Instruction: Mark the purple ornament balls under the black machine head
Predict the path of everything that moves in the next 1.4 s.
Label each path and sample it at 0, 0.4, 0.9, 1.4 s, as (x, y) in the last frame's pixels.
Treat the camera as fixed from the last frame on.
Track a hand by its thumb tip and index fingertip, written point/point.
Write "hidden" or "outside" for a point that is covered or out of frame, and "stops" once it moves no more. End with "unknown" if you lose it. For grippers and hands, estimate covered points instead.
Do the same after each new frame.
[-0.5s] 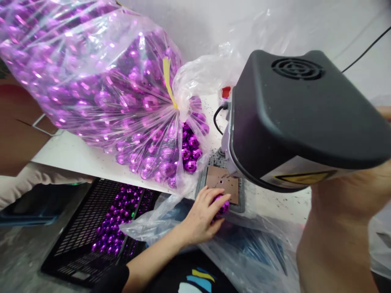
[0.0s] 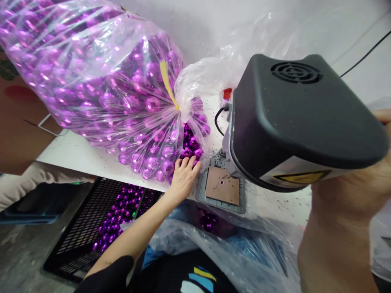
purple faceted ornament ball: (191, 164) (203, 174) (213, 179) (225, 181)
left hand: (190, 169)/(199, 161) (206, 182)/(203, 162) (218, 179)/(216, 170) (231, 188)/(226, 173)
right hand: (341, 125)/(327, 120) (338, 120)/(325, 123) (347, 118)/(324, 123) (341, 119)/(325, 123)

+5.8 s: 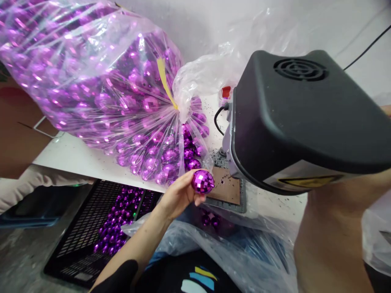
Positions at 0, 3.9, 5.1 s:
purple faceted ornament ball: hidden (202, 171) (214, 179)
left hand: (193, 171)/(205, 172) (197, 167)/(200, 159) (221, 184)/(215, 171)
right hand: (356, 112)/(331, 122) outside/(329, 121) (368, 116)/(329, 121)

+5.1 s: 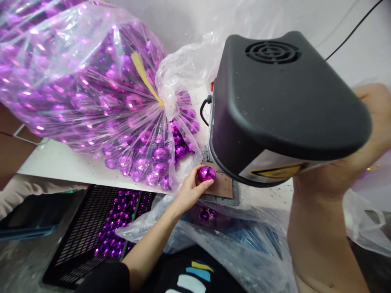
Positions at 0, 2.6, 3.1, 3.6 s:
purple faceted ornament ball: (206, 176) (217, 176) (215, 184) hidden
left hand: (212, 180)/(207, 167) (224, 185)/(219, 168) (219, 192)/(220, 175) (180, 155)/(186, 148)
right hand: (342, 100)/(308, 109) (250, 187)/(249, 184) (336, 99)/(311, 118) (348, 103)/(308, 117)

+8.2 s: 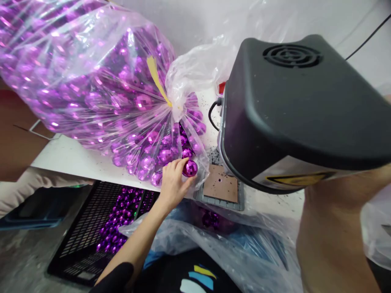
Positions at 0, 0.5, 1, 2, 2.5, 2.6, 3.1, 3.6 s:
purple faceted ornament ball: (190, 168) (204, 182) (211, 194) (218, 177) (212, 172) (211, 173) (213, 181) (221, 182)
left hand: (193, 175)/(190, 160) (213, 189)/(206, 171) (209, 187)/(212, 182) (224, 185)/(221, 172) (220, 178)/(214, 164) (218, 177)/(212, 167) (223, 182)/(221, 175) (230, 186)/(227, 174)

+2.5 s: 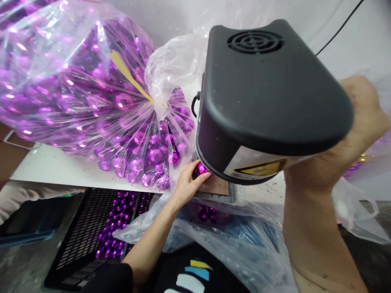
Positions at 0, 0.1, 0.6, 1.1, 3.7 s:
purple faceted ornament ball: (202, 168) (201, 169) (203, 177) (211, 177) (214, 217)
left hand: (210, 173)/(204, 161) (208, 173)/(202, 163) (213, 178)/(211, 171) (221, 180)/(217, 169) (207, 199)/(210, 182)
right hand: (336, 86)/(298, 108) (344, 86)/(302, 111) (361, 84)/(306, 116) (338, 88)/(300, 113) (334, 99)/(303, 111)

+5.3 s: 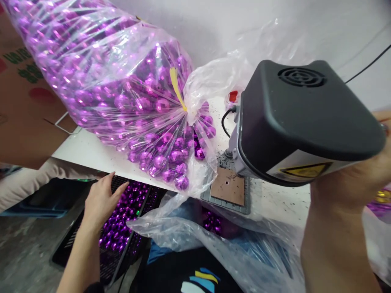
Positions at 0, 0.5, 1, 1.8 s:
purple faceted ornament ball: hidden hidden (210, 184) (221, 178)
left hand: (130, 181)/(120, 174) (205, 155)/(202, 151) (206, 181)/(212, 174) (227, 183)/(222, 169)

